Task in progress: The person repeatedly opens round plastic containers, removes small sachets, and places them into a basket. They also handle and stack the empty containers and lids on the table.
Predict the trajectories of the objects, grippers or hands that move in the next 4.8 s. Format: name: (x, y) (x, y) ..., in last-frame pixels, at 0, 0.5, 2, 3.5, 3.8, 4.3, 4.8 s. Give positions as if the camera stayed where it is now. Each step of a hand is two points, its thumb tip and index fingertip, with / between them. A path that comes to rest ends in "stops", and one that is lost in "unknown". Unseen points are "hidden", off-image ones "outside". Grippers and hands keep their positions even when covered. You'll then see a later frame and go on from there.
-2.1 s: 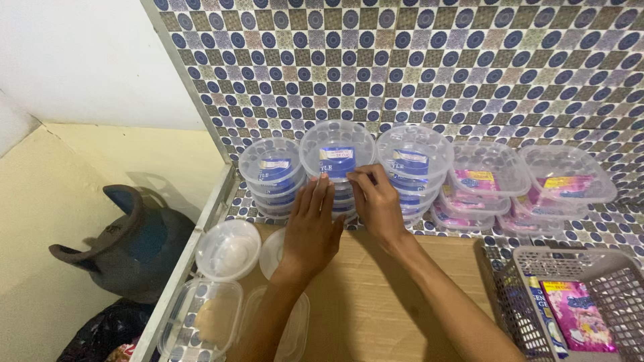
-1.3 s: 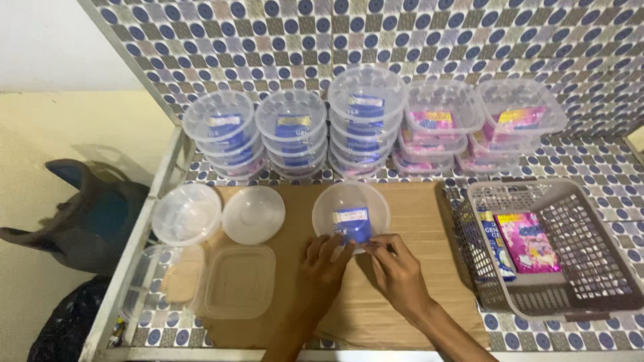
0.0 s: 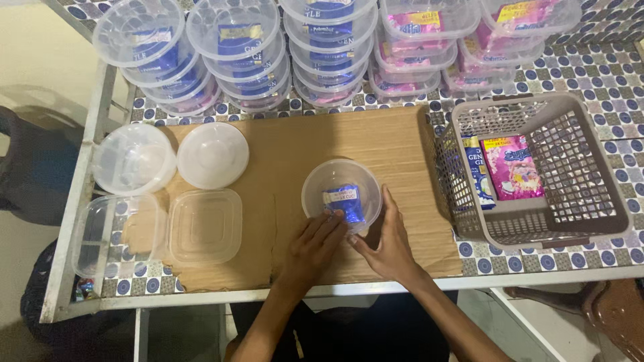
round clear plastic container: (341, 198) (342, 200) (336, 197) (326, 212) stops
round clear plastic lid: (341, 197) (342, 199) (335, 195) (324, 208) (320, 208) (318, 207) (310, 200)
blue detergent sachet: (343, 204) (345, 208) (339, 204) (325, 219) (321, 220) (317, 221) (315, 221)
left hand: (337, 236)/(342, 223) (333, 239)/(339, 225) (333, 229)/(339, 210) (327, 230)/(322, 213) (324, 238)/(319, 215) (312, 229)/(313, 212) (288, 218)/(299, 204)
right hand: (351, 239)/(389, 190) (349, 238)/(392, 188) (361, 225)/(382, 186) (351, 243)/(363, 203) (365, 225)/(363, 186) (364, 228)/(352, 189) (367, 230)/(353, 187)

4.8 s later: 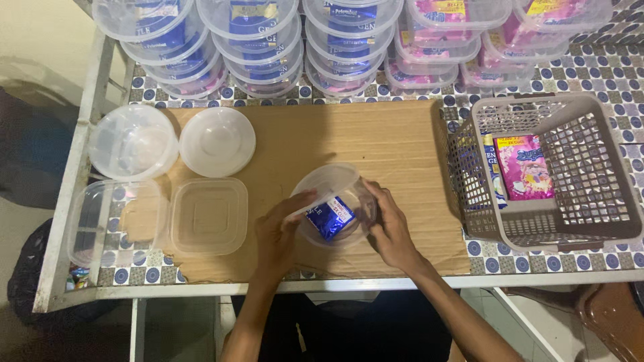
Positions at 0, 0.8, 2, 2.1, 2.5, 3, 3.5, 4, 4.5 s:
round clear plastic container: (335, 207) (346, 202) (353, 190) (355, 189) (352, 189) (348, 183) (354, 186) stops
round clear plastic lid: (322, 192) (284, 170) (287, 186) stops
blue detergent sachet: (330, 217) (330, 217) (348, 199) (349, 198) (349, 200) (344, 207) (354, 204) (348, 222) (350, 216)
left hand: (299, 210)/(310, 196) (280, 195)/(273, 184) (329, 224)/(326, 208) (331, 229)/(327, 213) (339, 232)/(331, 214) (344, 212)/(334, 193) (346, 198)/(349, 195) (335, 204)/(341, 212) (344, 214)/(345, 216)
right hand: (376, 225)/(365, 180) (386, 221)/(378, 177) (367, 194)/(363, 178) (363, 201)/(363, 181) (370, 200)/(367, 188) (368, 207)/(368, 197) (372, 201)/(373, 182) (356, 211)/(374, 218) (361, 222)/(357, 210)

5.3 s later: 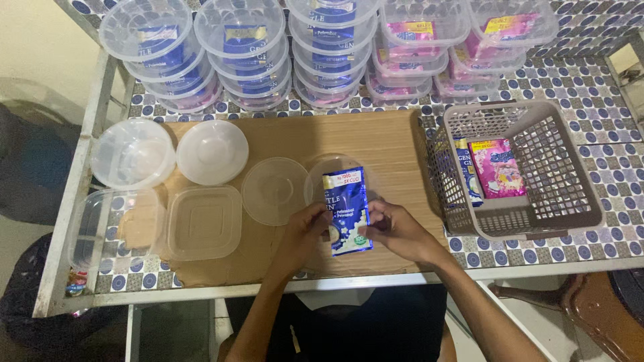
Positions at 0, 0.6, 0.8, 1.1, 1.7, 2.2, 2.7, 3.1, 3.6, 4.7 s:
round clear plastic container: (335, 183) (335, 183) (335, 183) (335, 183) (335, 183) (335, 183) (335, 183) (335, 183) (341, 193) (306, 184)
blue detergent sachet: (347, 211) (387, 197) (410, 188) (447, 183) (485, 171) (455, 164) (453, 165) (459, 167) (464, 175) (464, 175)
left hand: (331, 215)/(336, 218) (373, 205)/(373, 193) (396, 206)/(390, 177) (443, 198)/(434, 166) (496, 205)/(495, 180) (505, 222)/(485, 199) (506, 219)/(492, 194) (476, 211)/(481, 186) (353, 243)/(368, 222) (298, 239)/(306, 224)
right hand: (359, 231)/(362, 227) (410, 211)/(407, 199) (439, 205)/(443, 170) (481, 199)/(487, 161) (523, 176)/(524, 145) (490, 213)/(480, 162) (485, 211)/(472, 161) (495, 187)/(497, 159) (417, 222)/(401, 208) (344, 231)/(338, 220)

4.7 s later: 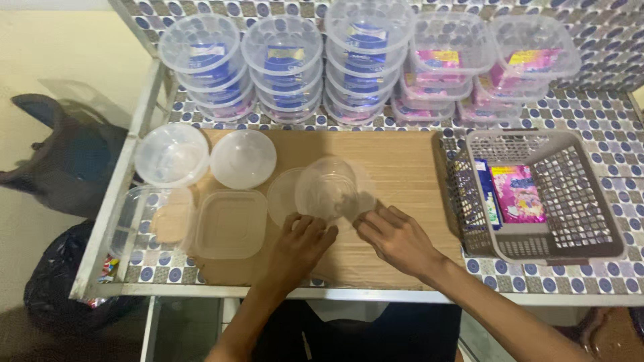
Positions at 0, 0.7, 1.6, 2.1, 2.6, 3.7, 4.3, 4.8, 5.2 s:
round clear plastic container: (333, 191) (219, 166) (161, 159) (163, 164) (162, 157) stops
round clear plastic lid: (297, 198) (297, 198) (297, 198) (297, 198) (297, 198) (318, 203) (318, 199) (288, 176) (250, 167)
left hand: (323, 241)/(333, 227) (209, 217)/(210, 202) (156, 201)/(155, 186) (158, 194)/(154, 191) (197, 204)/(190, 192) (309, 240)/(302, 211) (306, 234)/(302, 207) (275, 214)/(268, 188) (239, 201)/(232, 176)
right hand: (368, 238)/(363, 226) (238, 199)/(232, 186) (194, 181)/(181, 173) (198, 184)/(181, 174) (227, 195)/(210, 184) (336, 230)/(326, 218) (329, 234)/(327, 214) (300, 206)/(300, 176) (265, 193)/(266, 168)

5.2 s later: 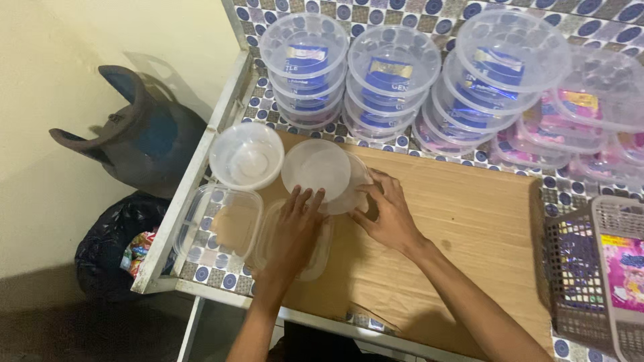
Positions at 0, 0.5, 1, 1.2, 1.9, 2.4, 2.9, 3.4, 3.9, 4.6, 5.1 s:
round clear plastic lid: (334, 181) (315, 172) (314, 172) (315, 170) (322, 167) stops
lidded round clear container with blue sachet: (510, 54) (510, 54) (510, 54) (510, 54) (510, 54) (502, 50) (505, 45) (497, 100) (468, 184) (433, 247) (427, 254)
left hand: (322, 218)/(321, 190) (302, 214)/(308, 194) (309, 208)/(307, 192) (313, 209)/(310, 192) (408, 176)/(414, 153) (492, 137)/(515, 86) (507, 136)/(533, 82) (493, 191)/(508, 150) (463, 266)/(471, 233) (425, 305)/(438, 287) (430, 309)/(446, 291)
right hand: (351, 214)/(357, 188) (336, 202)/(341, 179) (336, 202)/(341, 179) (340, 200)/(346, 173) (456, 145)/(467, 134) (528, 94)/(541, 69) (532, 90)/(543, 74) (526, 156)/(538, 144) (494, 241)/(500, 231) (448, 304)/(454, 298) (444, 303)/(511, 268)

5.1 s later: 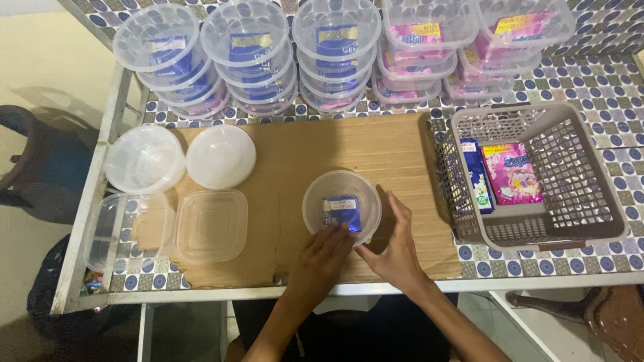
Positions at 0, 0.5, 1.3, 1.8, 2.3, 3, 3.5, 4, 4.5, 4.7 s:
left hand: (341, 253)/(349, 233) (341, 255)/(349, 233) (344, 244)/(350, 229) (344, 237)/(347, 225) (347, 233)/(345, 225) (344, 246)/(342, 235) (367, 245)/(360, 221) (372, 228)/(364, 211) (364, 221)/(360, 206) (370, 231)/(361, 219)

